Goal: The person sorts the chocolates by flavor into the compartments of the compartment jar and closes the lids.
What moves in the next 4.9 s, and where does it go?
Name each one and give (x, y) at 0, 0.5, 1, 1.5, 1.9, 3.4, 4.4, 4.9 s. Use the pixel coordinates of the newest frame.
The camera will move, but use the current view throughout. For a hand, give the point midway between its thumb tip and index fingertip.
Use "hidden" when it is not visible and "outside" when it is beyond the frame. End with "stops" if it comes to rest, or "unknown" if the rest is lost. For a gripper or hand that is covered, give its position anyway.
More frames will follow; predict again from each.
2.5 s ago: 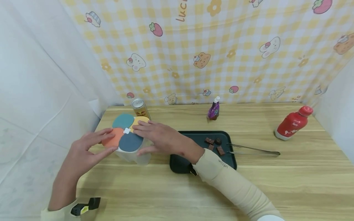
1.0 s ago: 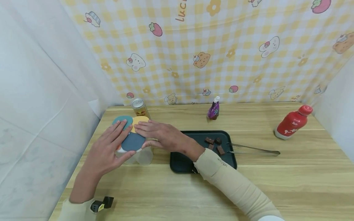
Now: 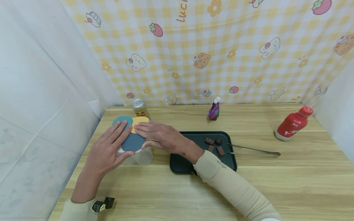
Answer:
dark blue flip lid of the compartment jar: (132, 142) (131, 140) (131, 135) (129, 134) stops
metal tongs: (253, 152) (253, 152) (253, 152) (253, 152) (253, 152) (251, 151) (245, 144) (242, 144)
left hand: (129, 141) (128, 138) (125, 135) stops
right hand: (136, 140) (135, 138) (136, 132) (138, 130) (160, 127) (251, 155) (247, 148) (243, 147)

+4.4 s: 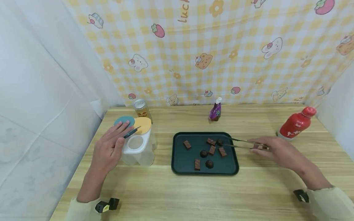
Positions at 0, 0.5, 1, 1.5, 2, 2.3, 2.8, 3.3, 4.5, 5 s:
metal tongs: (247, 145) (244, 144) (244, 144) (243, 144) (244, 144) (245, 141) (226, 136) (183, 135) hidden (163, 142)
round dark chocolate: (220, 142) (220, 142) (220, 142) (219, 142) (220, 142) (221, 138) (201, 132) (158, 132) hidden (146, 160)
right hand: (249, 148) (245, 148) (244, 148) (244, 148) (245, 148) (248, 145) (230, 139) (188, 138) unknown

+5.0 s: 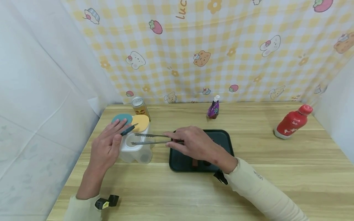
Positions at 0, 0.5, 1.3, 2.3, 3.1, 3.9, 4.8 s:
metal tongs: (160, 140) (177, 142) (227, 157) (229, 160) (229, 160) (229, 157) (199, 141)
round dark chocolate: (207, 163) (207, 163) (207, 163) (207, 163) (207, 161) (205, 157) (175, 139)
right hand: (164, 141) (180, 144) (229, 158) (232, 163) (232, 163) (233, 160) (201, 143)

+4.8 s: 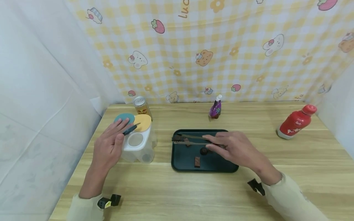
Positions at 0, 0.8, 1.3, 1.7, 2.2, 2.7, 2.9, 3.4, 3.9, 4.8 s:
metal tongs: (201, 141) (163, 140) (160, 142) (160, 142) (159, 142) (162, 141) (169, 139) (202, 146) (223, 152) (223, 153)
round dark chocolate: (177, 139) (136, 137) (134, 141) (135, 141) hidden hidden hidden hidden hidden hidden
right hand: (204, 143) (166, 142) (163, 144) (163, 143) (163, 143) (165, 142) (172, 141) (203, 148) (224, 155) (226, 156)

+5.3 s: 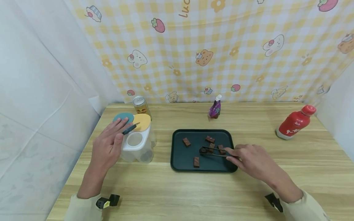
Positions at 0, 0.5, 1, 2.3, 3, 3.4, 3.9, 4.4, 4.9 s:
metal tongs: (222, 153) (221, 151) (206, 142) (159, 141) (159, 139) (159, 140) (169, 140) (212, 140) (243, 145)
round dark chocolate: (203, 150) (200, 149) (184, 136) (134, 138) hidden hidden hidden hidden hidden
right hand: (225, 156) (224, 154) (209, 145) (162, 142) (162, 141) (162, 141) (172, 143) (214, 143) (246, 149)

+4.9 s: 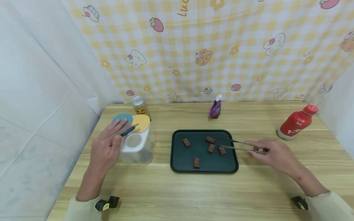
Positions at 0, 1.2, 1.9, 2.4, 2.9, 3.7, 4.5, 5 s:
dark blue flip lid of the compartment jar: (129, 130) (129, 130) (129, 130) (129, 130) (129, 130) (130, 132) (131, 141) (131, 141)
metal tongs: (244, 146) (250, 145) (251, 145) stops
left hand: (123, 131) (123, 131) (123, 131) (123, 131) (123, 131) (124, 132) (127, 138) (126, 136)
right hand: (246, 149) (250, 148) (245, 144) (183, 128) (135, 119) (133, 128) (134, 133) (133, 133)

